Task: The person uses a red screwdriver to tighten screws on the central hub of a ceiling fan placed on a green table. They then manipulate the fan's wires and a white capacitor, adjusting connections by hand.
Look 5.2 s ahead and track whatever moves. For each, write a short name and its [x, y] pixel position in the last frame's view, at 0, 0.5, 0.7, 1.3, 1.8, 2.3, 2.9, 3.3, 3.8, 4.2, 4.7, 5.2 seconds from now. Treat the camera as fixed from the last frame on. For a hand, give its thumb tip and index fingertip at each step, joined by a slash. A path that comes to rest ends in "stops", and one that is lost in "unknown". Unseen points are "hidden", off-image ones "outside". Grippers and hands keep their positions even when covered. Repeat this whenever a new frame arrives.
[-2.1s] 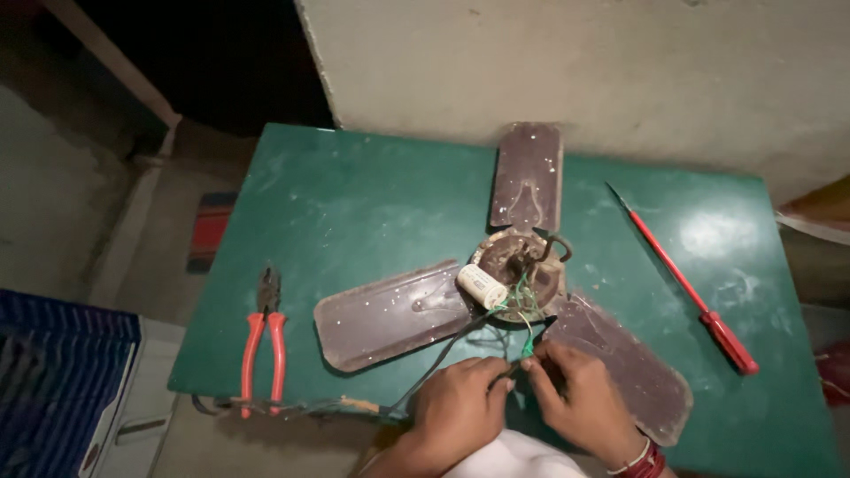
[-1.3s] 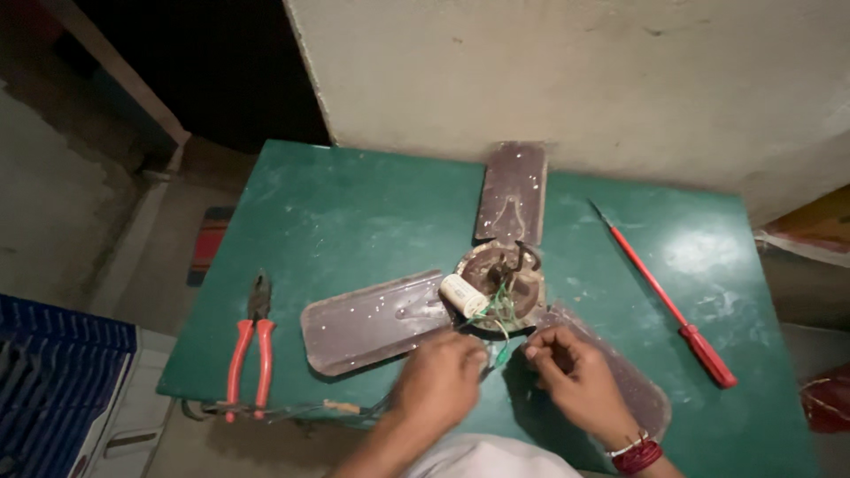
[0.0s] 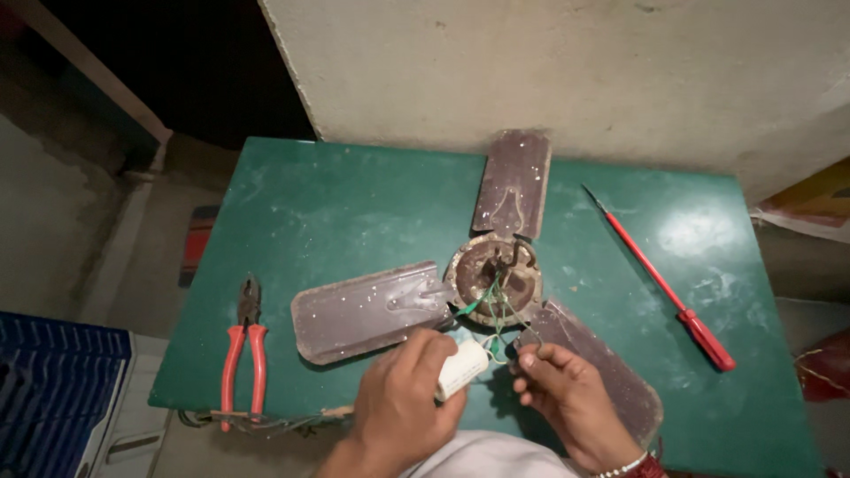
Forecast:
white cylindrical capacitor: [460, 366] [479, 380] [516, 377] [581, 353] [573, 323] [573, 323] [577, 311] stops
black fan wires with green tape: [486, 335] [492, 330] [479, 322] [494, 338] [485, 327] [491, 327] [477, 320] [475, 323] [480, 323] [481, 322] [477, 320] [471, 312]
left hand: [461, 387]/[454, 353] [481, 405]/[466, 363] [526, 413]/[507, 368] [487, 351]/[483, 327] [469, 320]/[478, 321] [480, 323]/[478, 323] [468, 321]/[467, 313] [466, 321]/[463, 317] [466, 326]/[471, 333] [481, 308]/[495, 326] [475, 310]/[480, 317] [466, 299]/[469, 302]
right hand: [533, 361]/[523, 360] [548, 364]/[543, 346] [542, 382]/[560, 336] [580, 348]/[576, 339] [563, 316]/[561, 310] [583, 324]/[590, 311] [488, 325]/[476, 306] [486, 322]/[485, 311] [494, 346]/[486, 324] [492, 376]/[489, 324] [489, 361]/[493, 346] [461, 357]/[451, 339]

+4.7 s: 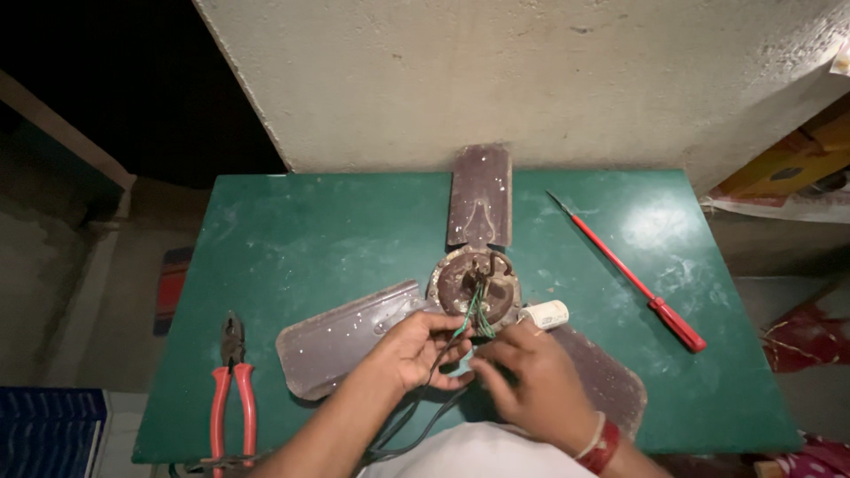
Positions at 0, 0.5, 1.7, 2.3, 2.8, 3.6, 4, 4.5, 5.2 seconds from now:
black fan wires with green tape: [461, 331] [454, 323] [470, 320] [482, 323] [471, 329] [479, 332] [458, 329] [455, 322] [474, 330]
left hand: [458, 321]/[464, 327] [448, 312]/[451, 314] [462, 332]/[466, 316] [467, 325]/[477, 319] [468, 323]/[478, 340] [470, 328]/[473, 324] [453, 324]/[454, 320] [445, 318]/[442, 312] [467, 330]/[466, 333]
right hand: [476, 369]/[478, 354] [449, 369]/[437, 353] [474, 325]/[483, 327] [503, 326]/[510, 327] [480, 325]/[482, 316] [494, 336]/[495, 329] [476, 329]/[458, 304] [466, 329]/[460, 299] [490, 343]/[488, 332]

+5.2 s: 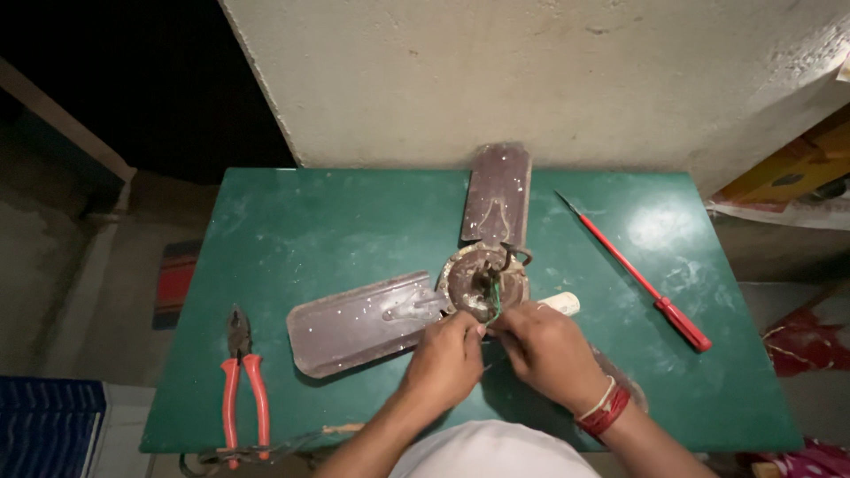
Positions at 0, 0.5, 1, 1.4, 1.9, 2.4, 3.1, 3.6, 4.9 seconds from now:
black fan wires with green tape: [487, 325] [499, 334] [505, 341] [489, 337] [490, 335] [478, 331] [498, 322] [490, 331] [484, 334]
left hand: [479, 326]/[478, 328] [496, 321]/[496, 340] [508, 316]/[506, 325] [480, 326]/[502, 317] [482, 331]/[488, 331] [465, 324]/[458, 317] [477, 315]/[479, 300] [492, 304]/[486, 319] [484, 310]/[476, 286]
right hand: [503, 338]/[500, 327] [518, 358]/[512, 346] [532, 367]/[542, 353] [512, 376]/[502, 355] [507, 338]/[510, 336] [468, 347]/[486, 330] [502, 332]/[497, 324] [496, 334]/[501, 345] [473, 340]/[485, 328]

